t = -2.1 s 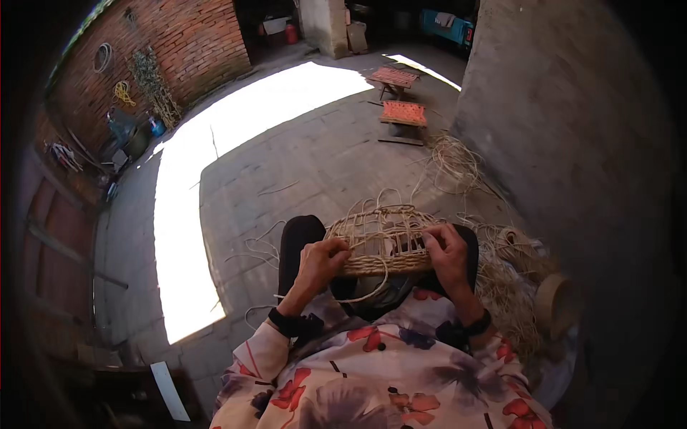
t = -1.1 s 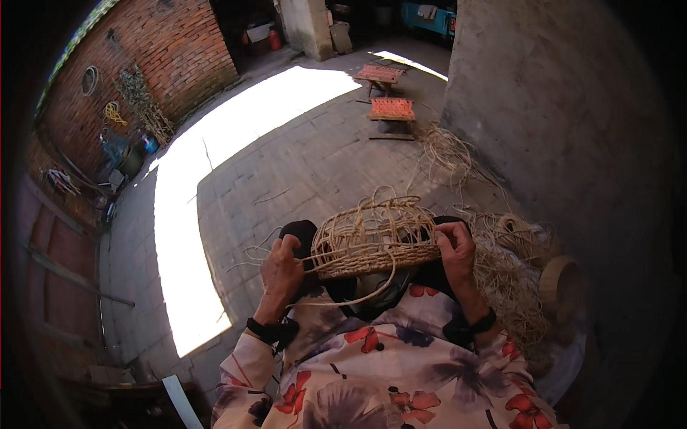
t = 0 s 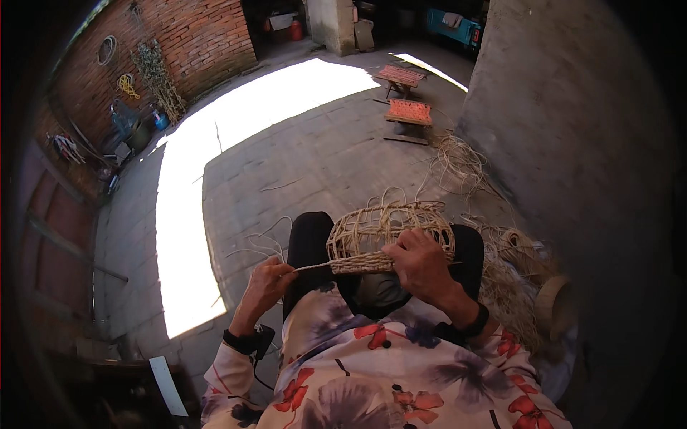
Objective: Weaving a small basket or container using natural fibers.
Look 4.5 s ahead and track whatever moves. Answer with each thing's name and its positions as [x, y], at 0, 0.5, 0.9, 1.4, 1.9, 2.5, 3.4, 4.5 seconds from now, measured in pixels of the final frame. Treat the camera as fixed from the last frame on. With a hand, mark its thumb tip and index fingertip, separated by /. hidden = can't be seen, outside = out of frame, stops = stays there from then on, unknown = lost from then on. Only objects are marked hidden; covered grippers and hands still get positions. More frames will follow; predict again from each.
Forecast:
long fiber weaving strand: [310, 267] [341, 272] [289, 296] [338, 281] [359, 294] [385, 293] [299, 252] [329, 259]
left hand: [294, 275]/[294, 272] [346, 245]/[342, 242] [351, 244]/[351, 235] [347, 236]/[344, 225] [333, 241]/[331, 236] [349, 248]/[346, 234] [254, 266]/[256, 250] [330, 261]/[328, 260]
right hand: [398, 261]/[388, 252] [397, 261]/[390, 253] [401, 260]/[396, 248] [404, 255]/[400, 242] [410, 255]/[404, 240] [442, 234]/[442, 227] [433, 243]/[429, 230] [443, 264]/[436, 251]

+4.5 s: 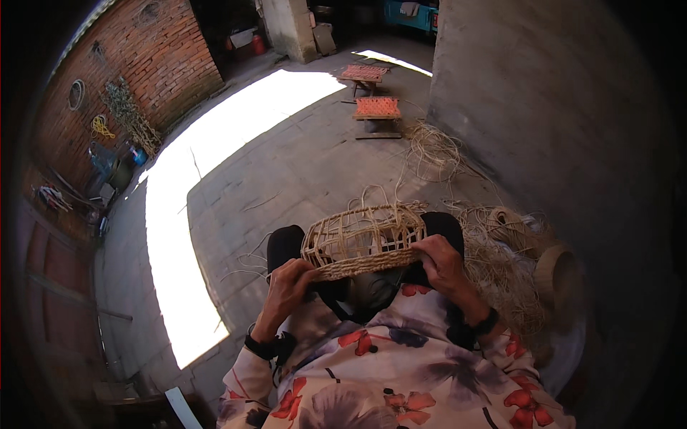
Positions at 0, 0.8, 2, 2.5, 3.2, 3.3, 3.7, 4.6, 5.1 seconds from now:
long fiber weaving strand: [311, 269] [277, 298] [287, 269] [294, 271] [297, 291] [300, 291] [277, 309] [271, 296] [273, 290]
left hand: [313, 271]/[311, 270] [317, 257]/[312, 255] [255, 274]/[258, 263] [292, 283]/[290, 265] [298, 267]/[304, 266] [305, 262]/[311, 261] [325, 250]/[316, 240] [233, 332]/[225, 321] [328, 271]/[330, 255]
right hand: [427, 259]/[417, 246] [431, 257]/[422, 243] [419, 256]/[412, 246] [383, 263]/[370, 253] [410, 260]/[401, 250] [410, 261]/[401, 252] [418, 259]/[410, 251] [395, 261]/[386, 252] [361, 259]/[365, 254]

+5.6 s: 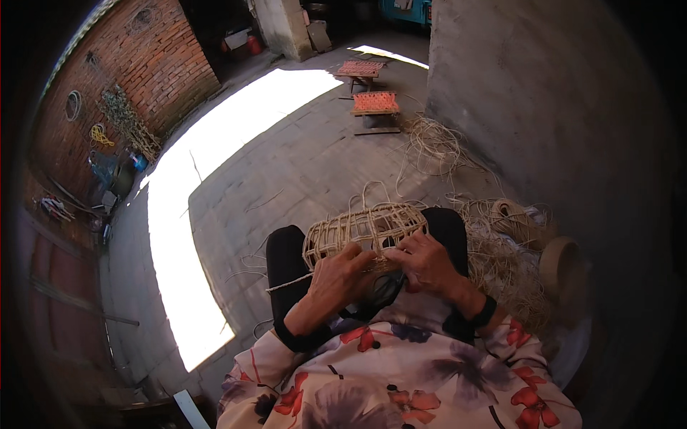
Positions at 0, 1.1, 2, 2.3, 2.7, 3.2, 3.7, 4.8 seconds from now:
small woven fiber basket: [365, 235] [361, 239] [360, 239] [357, 237] [359, 232] [355, 238] [349, 243] [359, 243]
long fiber weaving strand: [288, 283] [298, 272] [276, 300] [272, 300] [276, 301] [335, 253] [356, 250] [311, 257]
left hand: [370, 274]/[371, 257] [285, 285]/[285, 282] [332, 262]/[332, 259] [326, 257]/[327, 254] [336, 273]/[332, 265] [320, 247]/[318, 242] [331, 261]/[335, 237] [303, 260]/[302, 244]
right hand: [407, 263]/[394, 252] [363, 268]/[356, 262] [394, 269]/[391, 262] [395, 269]/[392, 264] [355, 265]/[339, 237] [348, 259]/[344, 245] [363, 254]/[365, 250] [418, 241]/[419, 230]

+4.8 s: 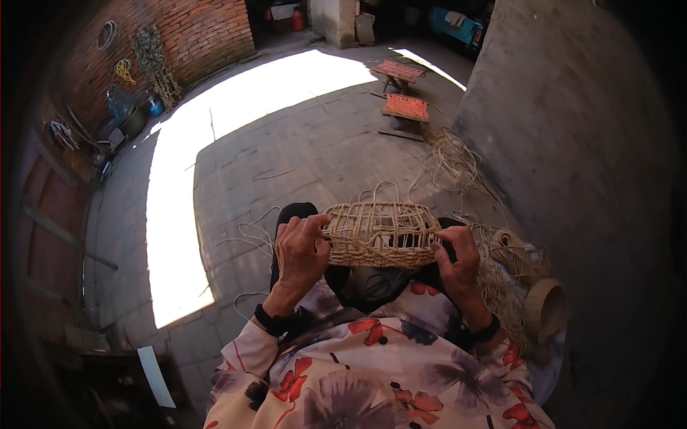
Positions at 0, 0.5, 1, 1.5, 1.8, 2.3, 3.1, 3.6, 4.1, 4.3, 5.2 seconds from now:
small woven fiber basket: [381, 235] [378, 236] [373, 234] [374, 232] [376, 233] [380, 228] [390, 230] [385, 232] [379, 233] [394, 229] [379, 226]
long fiber weaving strand: [327, 238] [299, 245] [322, 247] [280, 260] [280, 261] [281, 271] [357, 252] [330, 245] [299, 231] [339, 242] [388, 229]
left hand: [318, 240]/[323, 224] [270, 243]/[273, 232] [298, 254]/[302, 234] [339, 262]/[353, 249] [341, 257]/[346, 251] [368, 252]/[372, 255] [352, 254]/[351, 251] [323, 248]/[320, 246] [276, 249]/[280, 254] [333, 261]/[341, 256] [357, 247]/[386, 207]
right hand: [435, 247]/[439, 236] [428, 251]/[428, 245] [392, 253]/[389, 242] [386, 262]/[380, 254] [390, 264]/[376, 254] [407, 260]/[398, 247] [420, 253]/[415, 245] [404, 259]/[398, 252] [375, 255]/[376, 225] [346, 296]/[336, 218] [393, 231]/[397, 231]

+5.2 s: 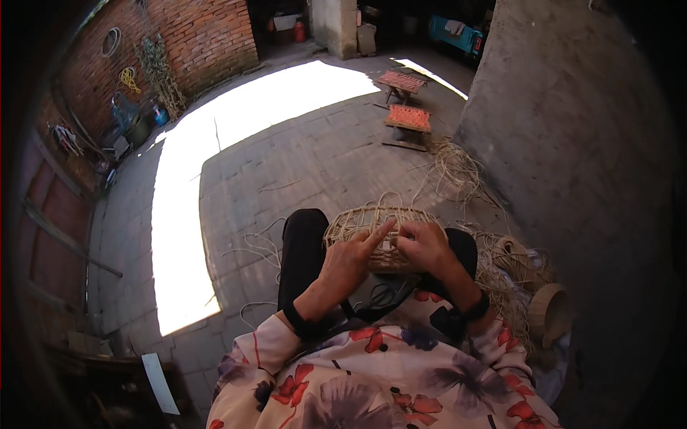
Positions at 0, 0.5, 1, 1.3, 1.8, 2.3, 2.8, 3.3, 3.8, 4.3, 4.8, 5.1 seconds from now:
small woven fiber basket: [384, 236] [382, 233] [384, 241] [382, 242] [382, 235] [390, 232] [400, 232] [398, 235] [408, 224] [388, 233] [388, 226] [383, 227]
long fiber weaving strand: [393, 238] [458, 259] [299, 251] [285, 270] [289, 264] [303, 256] [309, 249] [328, 232] [382, 232] [397, 236] [352, 237] [329, 238]
left hand: [363, 257]/[391, 218] [365, 250]/[383, 210] [268, 251]/[271, 243] [241, 282]/[243, 277] [363, 266]/[366, 250] [391, 259]/[390, 248] [384, 248]/[390, 240] [319, 242]/[322, 227] [367, 231]/[374, 217] [368, 240]/[376, 208] [366, 246]/[379, 208] [361, 238]/[367, 204]
right hand: [398, 240]/[402, 240] [381, 246]/[388, 244] [430, 231]/[430, 224] [408, 250]/[402, 241] [386, 272]/[385, 249] [407, 274]/[406, 246] [442, 251]/[437, 238] [430, 256]/[425, 242] [384, 260]/[386, 230] [395, 238]/[402, 236] [380, 245]/[383, 239] [388, 239]/[389, 229]

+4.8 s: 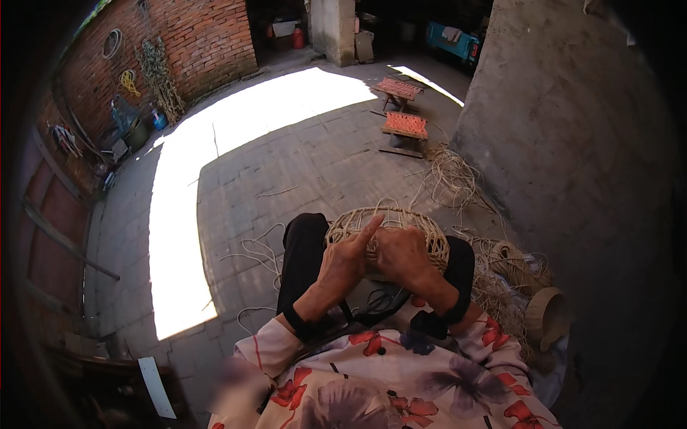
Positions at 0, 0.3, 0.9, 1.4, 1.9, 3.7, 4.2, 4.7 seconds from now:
small woven fiber basket: [384, 232] [380, 233] [381, 240] [381, 239] [384, 239] [396, 245] [387, 242] [380, 233]
long fiber weaving strand: [349, 243] [327, 243] [290, 244] [293, 252] [289, 262] [369, 289] [394, 257] hidden
left hand: [363, 251]/[376, 213] [358, 243]/[364, 210] [255, 263]/[256, 255] [356, 247]/[355, 243] [365, 257]/[363, 260] [359, 265]/[358, 259] [366, 256]/[376, 236] [373, 261]/[394, 228]
right hand: [377, 250]/[380, 245] [385, 244]/[386, 234] [424, 245]/[422, 234] [397, 252]/[398, 247] [403, 260]/[394, 254] [399, 278]/[408, 231] [400, 257]/[403, 256] [389, 259]/[389, 252]

